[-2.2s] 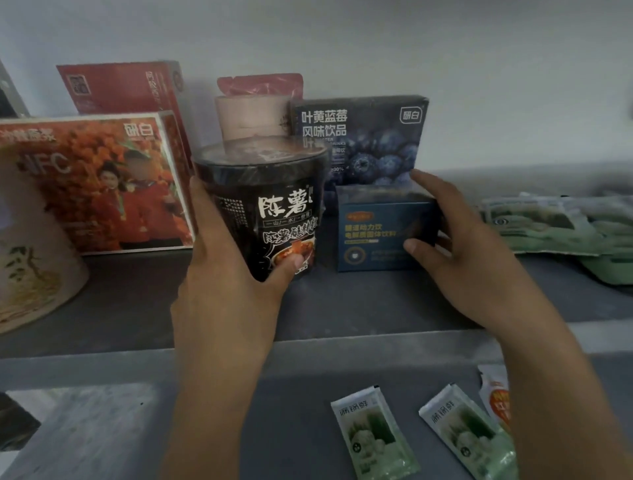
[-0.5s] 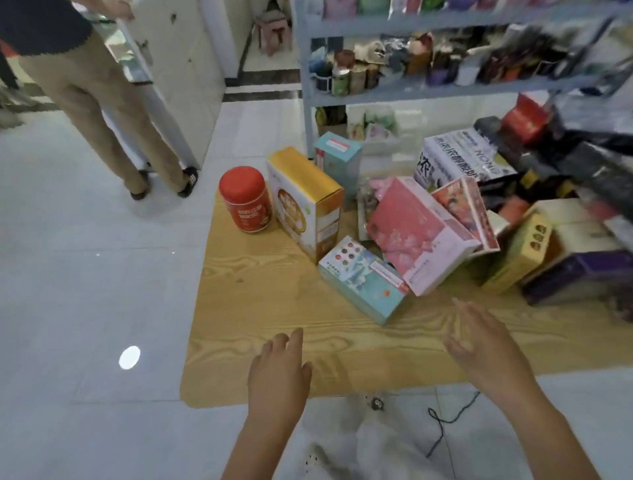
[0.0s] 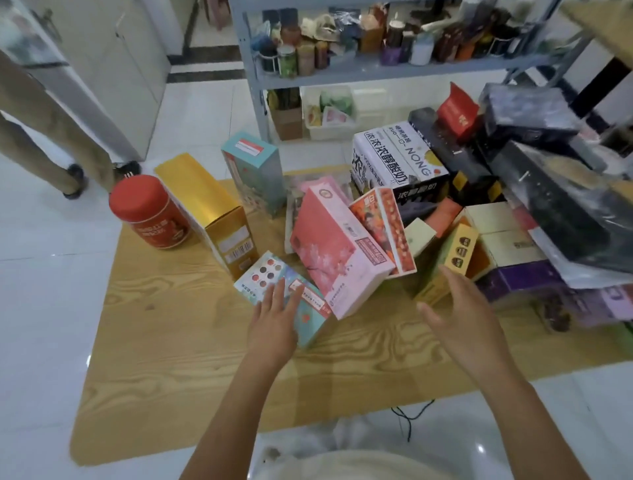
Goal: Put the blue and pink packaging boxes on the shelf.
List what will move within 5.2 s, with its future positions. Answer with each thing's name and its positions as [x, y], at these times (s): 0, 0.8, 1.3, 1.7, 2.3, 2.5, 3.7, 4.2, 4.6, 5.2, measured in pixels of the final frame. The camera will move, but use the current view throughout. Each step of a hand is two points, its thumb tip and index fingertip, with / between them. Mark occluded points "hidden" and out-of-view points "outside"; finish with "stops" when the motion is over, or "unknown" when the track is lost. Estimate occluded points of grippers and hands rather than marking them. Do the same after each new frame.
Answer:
teal illustrated tea box: [284, 297] [266, 338] [266, 345] [223, 330] [246, 347] [257, 347] hidden hidden hidden hidden
pink blossom box: [339, 247] [329, 252] [318, 257] [318, 272] [301, 280] [312, 279] hidden hidden hidden hidden
left hand: [290, 324]/[297, 279] [259, 333]/[204, 319] [247, 338]/[218, 333] [196, 327]/[182, 313] [219, 337]/[221, 365] [241, 340]/[238, 359] unknown
right hand: [416, 301]/[440, 260] [328, 267]/[351, 218] [307, 254]/[332, 222] [304, 279]/[330, 253] [285, 286]/[321, 266] [305, 277]/[337, 264] unknown

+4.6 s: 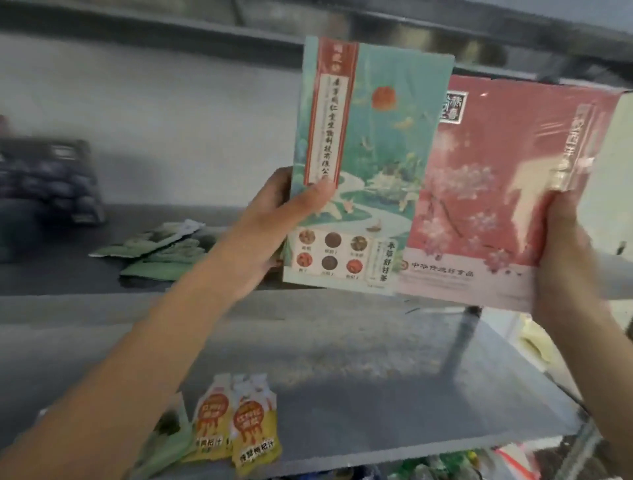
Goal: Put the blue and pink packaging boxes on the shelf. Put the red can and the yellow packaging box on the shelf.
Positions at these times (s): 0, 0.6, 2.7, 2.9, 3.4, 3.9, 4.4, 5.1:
teal illustrated tea box: [366, 168] [233, 134] [206, 172] stops
pink blossom box: [504, 193] [325, 143] [303, 205] stops
left hand: [334, 191]/[327, 170] [219, 140]/[230, 145] unknown
right hand: [564, 181]/[505, 202] [352, 132]/[342, 142] [467, 267]/[466, 258] outside unknown

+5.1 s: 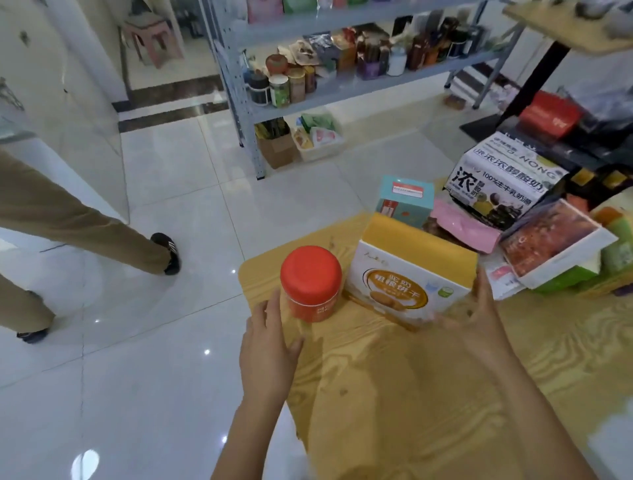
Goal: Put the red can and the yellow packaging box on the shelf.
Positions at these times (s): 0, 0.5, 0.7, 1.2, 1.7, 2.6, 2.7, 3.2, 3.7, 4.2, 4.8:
red can: [312, 283] [312, 279] [312, 277] [303, 320] outside hidden hidden hidden hidden hidden hidden
yellow and white biscuit box: [410, 272] [415, 272] [414, 272] [420, 291] [408, 435] hidden hidden hidden hidden hidden hidden
left hand: [303, 336]/[277, 287] [330, 313]/[290, 259] [329, 307]/[292, 254] [330, 347]/[282, 298] outside unknown
right hand: [425, 317]/[463, 262] [427, 306]/[457, 265] [421, 308]/[453, 272] [438, 315]/[460, 286] [471, 431]/[417, 358] unknown

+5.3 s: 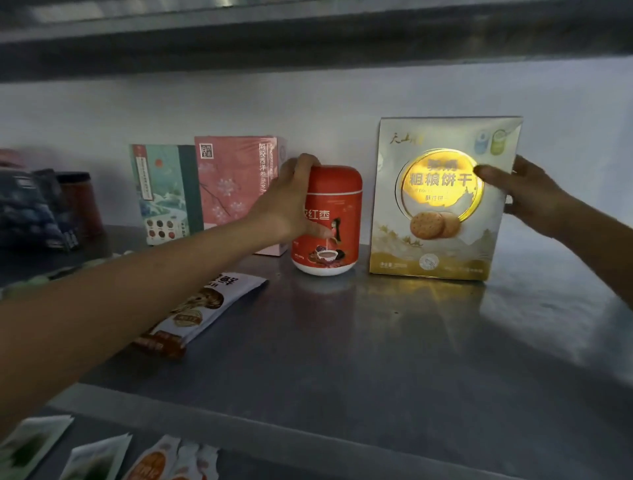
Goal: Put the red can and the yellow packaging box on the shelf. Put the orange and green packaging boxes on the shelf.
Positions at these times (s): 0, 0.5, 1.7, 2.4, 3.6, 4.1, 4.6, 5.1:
yellow and white biscuit box: [443, 199] [421, 194] [375, 193] stops
left hand: [332, 234]/[319, 167] [322, 222]/[324, 158] outside unknown
right hand: [481, 167]/[474, 159] [450, 214]/[446, 187] unknown

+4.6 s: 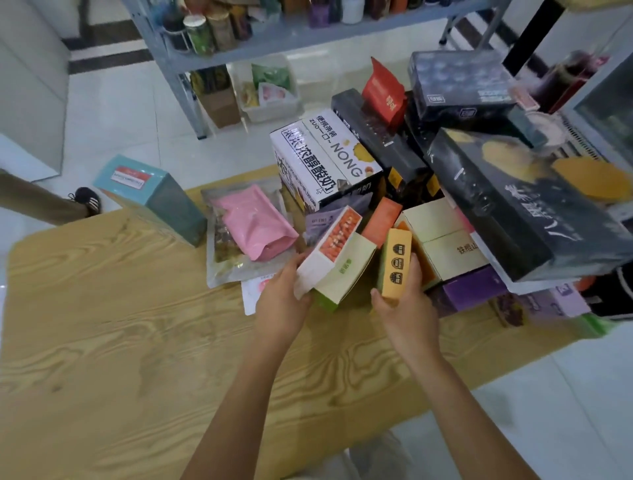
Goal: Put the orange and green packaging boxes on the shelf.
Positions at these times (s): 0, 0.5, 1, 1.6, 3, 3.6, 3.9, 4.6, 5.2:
orange NFC box: [327, 250] [282, 288] [175, 412] [202, 461] hidden hidden hidden hidden hidden
green and yellow vegetable powder box: [395, 264] [408, 265] [367, 315] [300, 392] outside hidden hidden hidden hidden
left hand: [310, 293]/[301, 253] [277, 322]/[263, 308] [202, 451]/[162, 439] outside/[185, 470] unknown
right hand: [373, 290]/[415, 253] [407, 283]/[425, 233] [388, 308]/[389, 291] [300, 388]/[307, 373] outside unknown

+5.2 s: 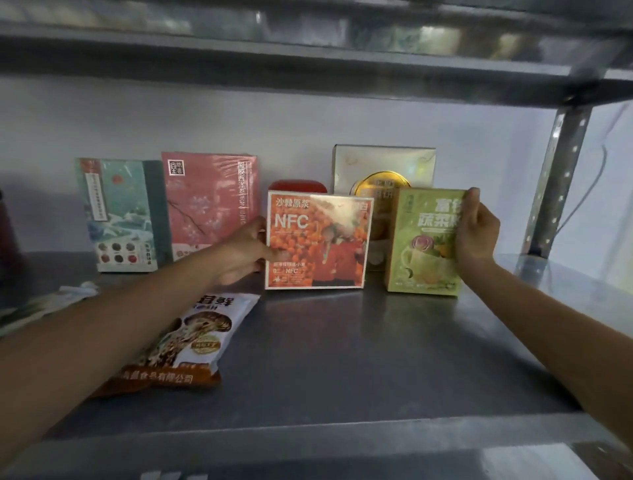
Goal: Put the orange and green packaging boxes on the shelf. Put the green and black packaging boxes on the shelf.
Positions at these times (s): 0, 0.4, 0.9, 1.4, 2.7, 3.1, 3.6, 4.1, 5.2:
green and yellow vegetable powder box: [429, 241] [409, 238] [408, 236] [412, 237] hidden hidden hidden hidden hidden
left hand: [288, 264]/[288, 228] [292, 260]/[290, 229] [289, 257]/[286, 234] [285, 242]/[260, 221] unknown
right hand: [472, 190]/[458, 221] [453, 192]/[433, 212] [453, 193]/[433, 209] [460, 198]/[446, 207] unknown

